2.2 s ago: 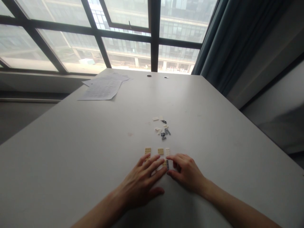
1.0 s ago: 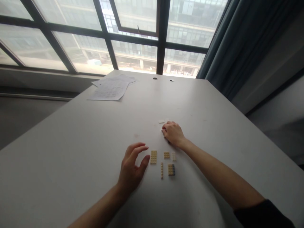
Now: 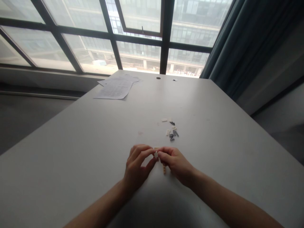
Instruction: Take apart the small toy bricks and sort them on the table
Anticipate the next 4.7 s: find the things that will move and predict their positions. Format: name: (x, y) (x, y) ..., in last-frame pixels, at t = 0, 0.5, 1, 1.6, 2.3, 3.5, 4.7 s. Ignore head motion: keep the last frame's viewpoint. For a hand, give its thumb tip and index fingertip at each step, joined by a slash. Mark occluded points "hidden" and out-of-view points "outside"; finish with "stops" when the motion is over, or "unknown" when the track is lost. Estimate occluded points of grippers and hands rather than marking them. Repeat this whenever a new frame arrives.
small white brick: (156, 155) (156, 156) (156, 160) (183, 155) (181, 160) stops
left hand: (155, 156)/(155, 152) (156, 157)/(157, 153) (158, 160)/(157, 157) stops
right hand: (156, 153)/(154, 155) (157, 155)/(154, 158) (156, 162)/(157, 156) (186, 155)/(182, 154) (185, 161)/(181, 161) (185, 138)/(184, 135) (182, 136)/(176, 135)

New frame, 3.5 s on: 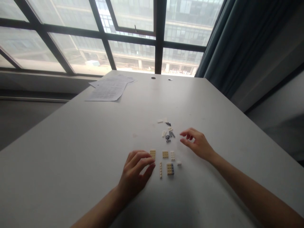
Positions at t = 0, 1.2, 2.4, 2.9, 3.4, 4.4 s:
long gray studded brick: (173, 135) (174, 135) (159, 168) (160, 169) (159, 174) (176, 165)
left hand: (152, 164)/(154, 163) (153, 164)/(155, 162) (155, 170)/(155, 172) (159, 173)/(158, 171) (156, 174)/(160, 170) (156, 170)/(158, 167)
right hand: (181, 139)/(180, 136) (178, 137)/(172, 136) (163, 167)/(161, 171) (164, 165)/(164, 173) (157, 185)/(156, 173) (175, 174)/(175, 158)

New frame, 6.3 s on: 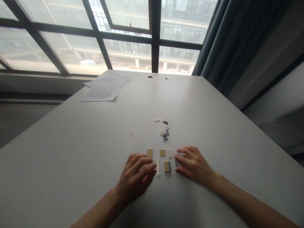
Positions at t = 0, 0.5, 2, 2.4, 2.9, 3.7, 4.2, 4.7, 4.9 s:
smooth gray brick: (167, 133) (167, 133) (167, 133) hidden hidden (167, 152) (167, 154) (169, 153) (169, 153)
left hand: (154, 169)/(157, 167) (153, 169)/(156, 167) (165, 141)/(162, 129) (169, 134)/(164, 131) (172, 133)/(168, 130) (167, 155)/(168, 149) (165, 157)/(167, 159) stops
right hand: (177, 169)/(175, 157) (178, 169)/(176, 157) (185, 153)/(181, 150) (185, 154)/(181, 150) (185, 154)/(181, 150) (168, 153)/(166, 155) (169, 156)/(168, 154) (170, 156)/(171, 152) (170, 155)/(171, 152)

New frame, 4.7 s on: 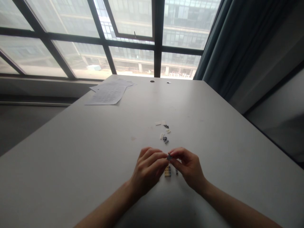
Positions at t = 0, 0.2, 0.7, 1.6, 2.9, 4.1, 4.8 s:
left hand: (167, 163)/(169, 164) (167, 164)/(169, 165) (165, 161)/(166, 160) (165, 161)/(164, 163) (163, 158)/(167, 156) (169, 164)/(167, 156) (165, 161)/(164, 151)
right hand: (171, 160)/(172, 157) (171, 160)/(171, 157) (172, 157)/(171, 156) (172, 156)/(172, 167) (169, 163)/(168, 160) (170, 163)/(168, 155) (171, 159)/(169, 153)

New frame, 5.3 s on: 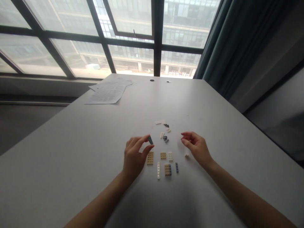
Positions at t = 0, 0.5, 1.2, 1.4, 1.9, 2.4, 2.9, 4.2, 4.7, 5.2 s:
smooth gray brick: (150, 140) (145, 138) (148, 142) (149, 143) (147, 141) (147, 141) (146, 140) (143, 140) stops
small dark gray piece: (165, 125) (165, 125) (165, 125) (165, 125) (165, 125) (165, 125) (164, 127) (149, 140) (149, 143) (151, 145)
left hand: (152, 145)/(150, 136) (148, 142)/(146, 134) (153, 146)/(149, 139) (154, 147)/(149, 140) (151, 145)/(148, 139) (151, 146)/(148, 139) (150, 143)/(147, 138) (150, 143)/(150, 140) (150, 144)/(150, 145) (152, 146)/(152, 144)
right hand: (182, 139)/(181, 135) (169, 131)/(170, 129) (171, 132)/(169, 129) (170, 130)/(169, 127) (171, 125)/(166, 123) (169, 127)/(166, 125) (167, 126)/(166, 126) (152, 144)/(151, 144) (152, 143)/(151, 145) (152, 142)/(153, 148)

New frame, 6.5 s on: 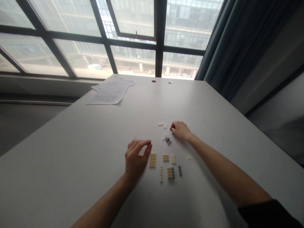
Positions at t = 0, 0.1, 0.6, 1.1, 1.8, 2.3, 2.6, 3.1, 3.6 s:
small dark gray piece: (171, 129) (172, 129) (172, 125) (177, 132) (181, 148) stops
right hand: (173, 128)/(171, 129) (173, 128)/(171, 129) (174, 124)/(171, 124) (179, 131)/(175, 130) (182, 146)/(179, 145) (184, 144)/(182, 143) (183, 145)/(181, 142) (182, 146)/(180, 146) (181, 148)/(179, 142)

